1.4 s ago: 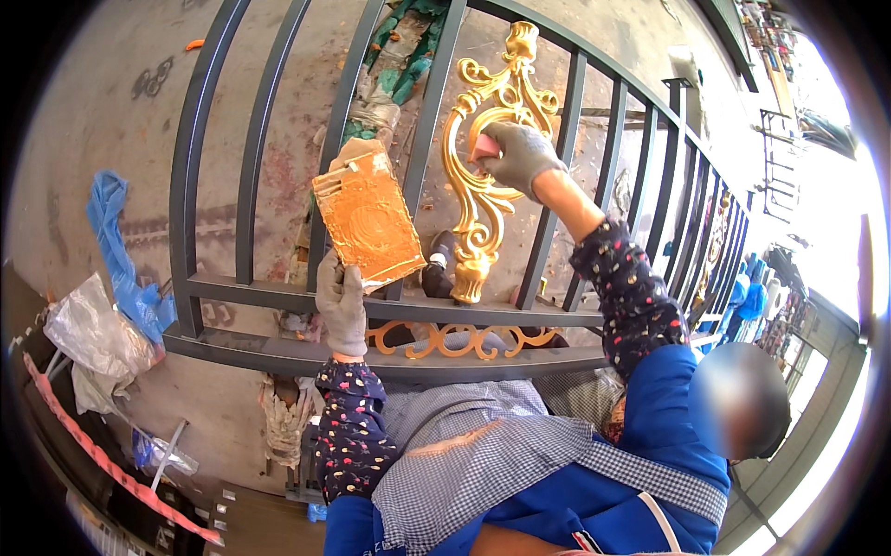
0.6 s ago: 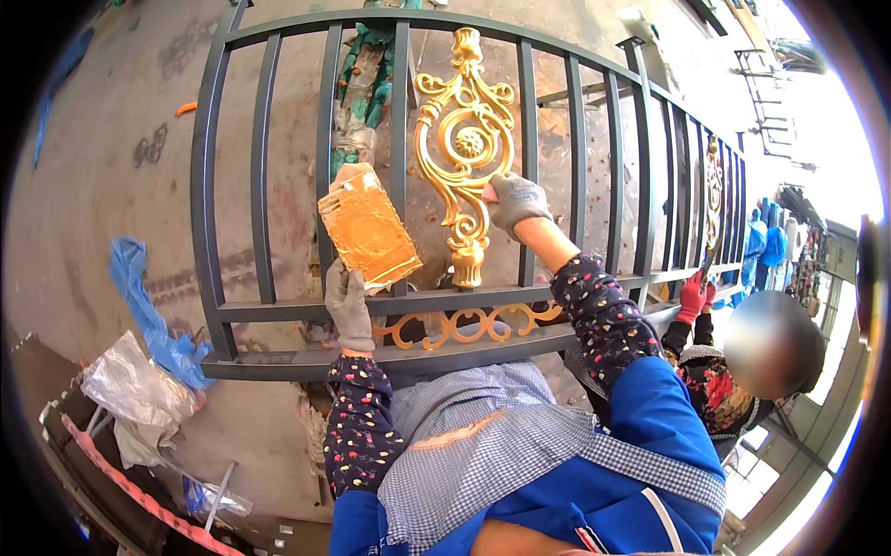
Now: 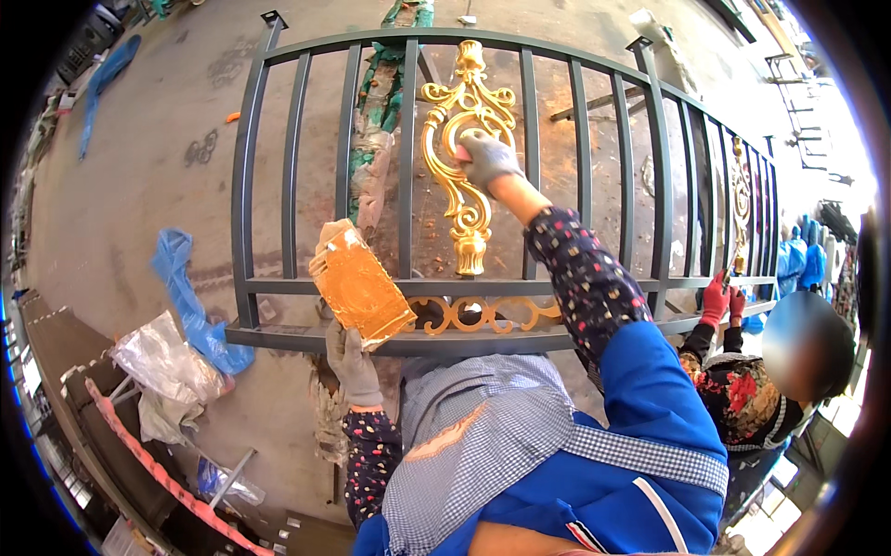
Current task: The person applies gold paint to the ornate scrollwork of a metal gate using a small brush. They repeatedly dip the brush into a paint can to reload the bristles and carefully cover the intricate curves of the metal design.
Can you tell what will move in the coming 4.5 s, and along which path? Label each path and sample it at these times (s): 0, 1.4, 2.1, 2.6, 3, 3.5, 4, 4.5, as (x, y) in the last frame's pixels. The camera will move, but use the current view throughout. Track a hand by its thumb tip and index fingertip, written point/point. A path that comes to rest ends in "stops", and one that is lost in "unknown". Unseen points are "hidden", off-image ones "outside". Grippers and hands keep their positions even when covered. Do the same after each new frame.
gold-painted cardboard palette: (359, 285) (364, 348) (364, 353) (355, 359) (354, 353) (357, 349) (343, 339) (418, 322)
pink sponge with gold tip: (464, 152) (484, 224) (479, 250) (485, 249) (445, 257) (482, 255) (484, 247) (566, 277)
left hand: (349, 331)/(346, 315) (368, 396)/(359, 376) (367, 399)/(360, 381) (365, 401)/(352, 383) (358, 399)/(352, 379) (363, 397)/(347, 375) (369, 382)/(355, 370) (406, 373)/(393, 344)
right hand: (458, 159)/(462, 148) (483, 234)/(483, 222) (482, 257)/(479, 246) (495, 258)/(491, 252) (459, 269)/(452, 257) (481, 260)/(486, 250) (487, 257)/(489, 242) (559, 291)/(572, 266)

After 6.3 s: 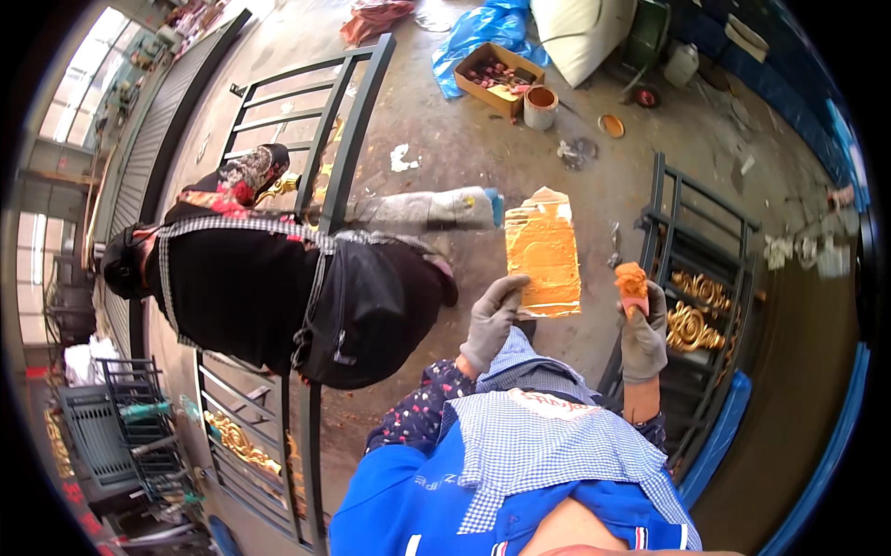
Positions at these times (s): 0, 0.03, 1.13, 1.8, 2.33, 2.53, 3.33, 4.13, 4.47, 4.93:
gold-painted cardboard palette: (543, 256) (548, 242) (516, 47) (470, 11) (472, 60) (477, 77) (477, 83) (480, 79) stops
pink sponge with gold tip: (632, 288) (639, 274) (555, 52) (492, 17) (490, 61) (495, 76) (497, 80) (504, 76) stops
metal scissors: hidden hidden hidden hidden (514, 95) (514, 95) (527, 68) (520, 71) stops
left hand: (518, 294)/(523, 276) (524, 281)/(528, 265) (547, 66)/(542, 68) (493, 17)/(492, 21) (489, 60)/(487, 65) (493, 75)/(491, 81) (498, 80)/(492, 83) (504, 80)/(495, 80) stops
right hand: (634, 309)/(644, 280) (640, 298)/(648, 269) (561, 50)/(559, 49) (522, 5)/(520, 3) (519, 69)/(521, 71) (511, 84)/(514, 84) (532, 64)/(526, 63) (524, 73)/(523, 72) (522, 72)/(521, 70) (529, 74)/(527, 73)

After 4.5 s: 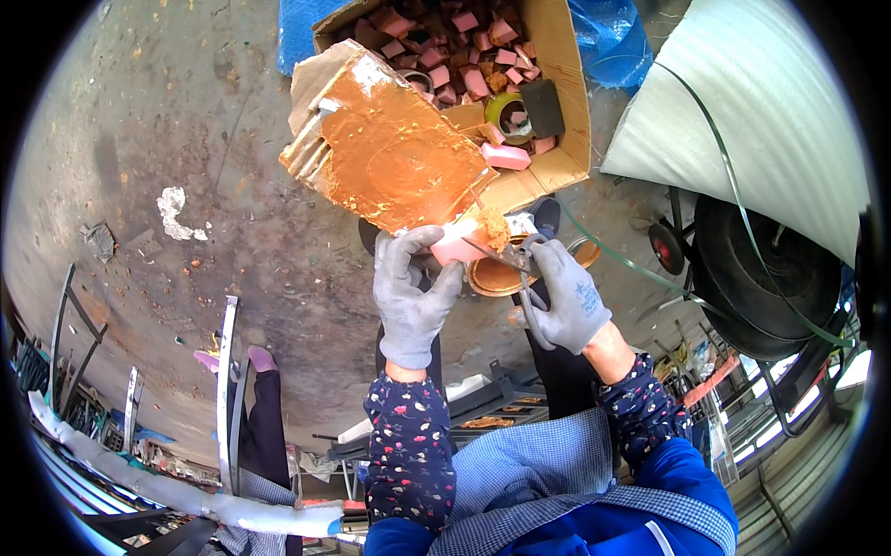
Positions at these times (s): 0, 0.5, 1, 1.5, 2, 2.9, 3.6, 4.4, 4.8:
gold-painted cardboard palette: (390, 146) (398, 145) (394, 151) (385, 176) (340, 189) outside outside outside outside
pink sponge with gold tip: (465, 238) (471, 238) (465, 240) (437, 239) (419, 243) outside outside outside hidden
metal scissors: (515, 268) (518, 263) (572, 244) (498, 130) (509, 133) hidden hidden hidden hidden
left hand: (453, 267)/(432, 233) (459, 266)/(440, 231) (464, 263)/(441, 229) (437, 267)/(419, 239) (422, 285)/(404, 254) outside outside outside outside
right hand: (509, 313)/(526, 256) (526, 305)/(530, 275) (550, 268)/(563, 259) (502, 152)/(520, 143) (535, 210)/(534, 197) outside outside outside unknown

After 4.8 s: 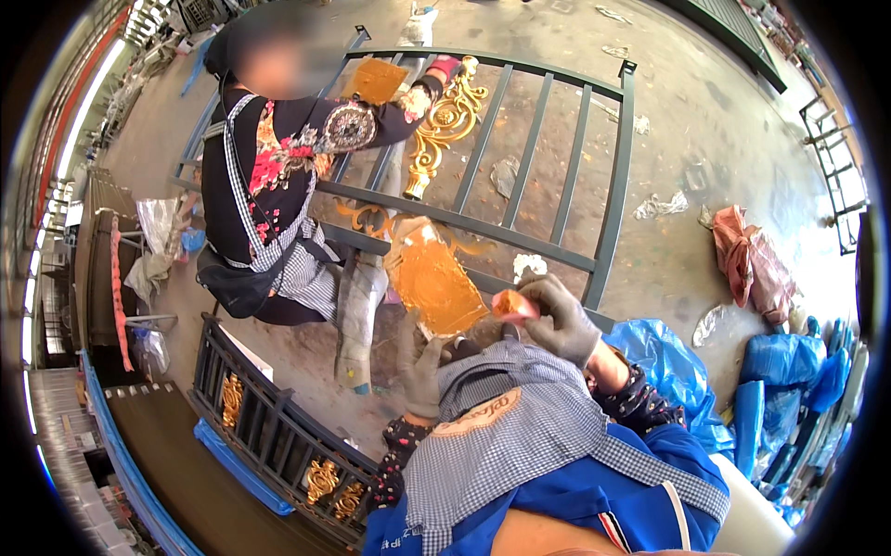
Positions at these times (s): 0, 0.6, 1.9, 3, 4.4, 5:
gold-painted cardboard palette: (434, 281) (427, 252) (416, 233) (430, 247) (439, 247) (444, 247)
pink sponge with gold tip: (514, 306) (440, 246) (402, 247) (452, 128) (458, 104) (463, 103)
left hand: (438, 338)/(419, 312) (416, 306)/(407, 277) (390, 278)/(392, 253) (402, 277)/(406, 265) (414, 277)/(416, 264) (418, 278)/(419, 263)
right hand: (528, 323)/(522, 296) (446, 255)/(441, 230) (407, 251)/(403, 239) (452, 131)/(456, 128) (464, 107)/(462, 104) (465, 105)/(463, 101)

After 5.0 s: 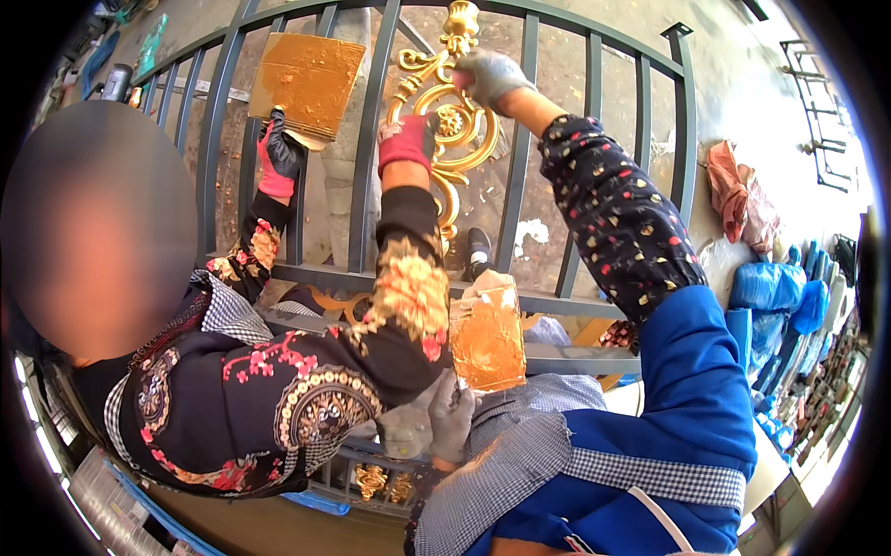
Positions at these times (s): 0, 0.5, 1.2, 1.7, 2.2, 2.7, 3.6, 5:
gold-painted cardboard palette: (487, 334) (486, 331) (500, 319) (496, 321) (494, 325) (485, 326) stops
pink sponge with gold tip: (461, 78) (461, 62) (508, 319) (543, 328) (518, 339) (518, 117) (491, 103) (464, 85)
left hand: (470, 389)/(463, 364) (469, 387)/(460, 362) (479, 376)/(468, 345) (473, 379)/(457, 347) stops
right hand: (465, 83)/(459, 75) (465, 66)/(465, 61) (520, 326)/(511, 308) (549, 341)/(542, 327) (527, 351)/(521, 335) (518, 121)/(525, 111) (492, 105)/(494, 97) (468, 85)/(465, 79)

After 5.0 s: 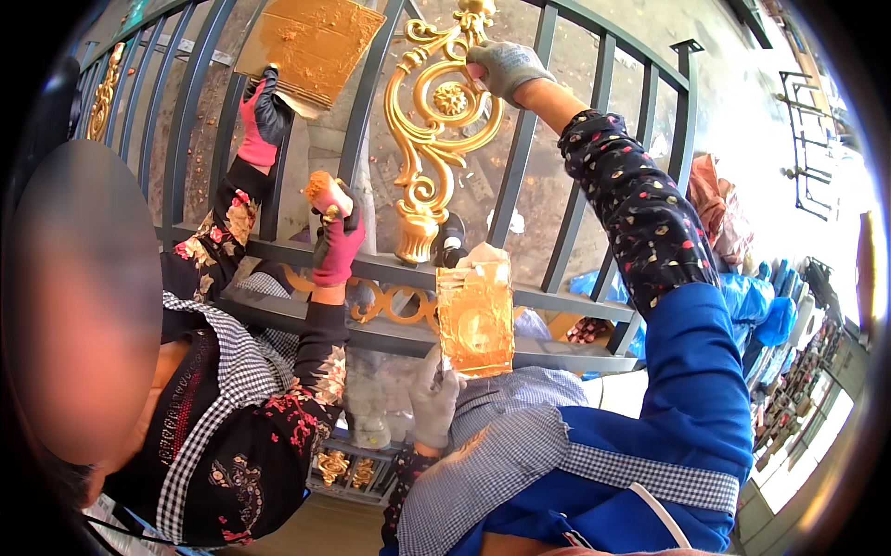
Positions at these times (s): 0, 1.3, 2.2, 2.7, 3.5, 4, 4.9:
gold-painted cardboard palette: (475, 314) (482, 315) (484, 326) (533, 393) (532, 402) (524, 374) (528, 368)
pink sponge with gold tip: (476, 68) (472, 34) (590, 211) (529, 427) (540, 426) (541, 390) (531, 388)
bent metal stirring rod: hidden hidden hidden hidden (566, 400) (554, 385) (546, 384)
left hand: (453, 371)/(443, 342) (455, 372)/(448, 343) (458, 376)/(453, 346) (497, 430)/(505, 404) (519, 415)/(523, 402) (514, 384)/(516, 376) (516, 377)/(520, 370)
right hand: (481, 68)/(478, 62) (467, 34)/(463, 29) (600, 215)/(591, 192) (531, 440)/(527, 415) (541, 426)/(547, 419) (541, 390)/(548, 385) (531, 387)/(535, 380)

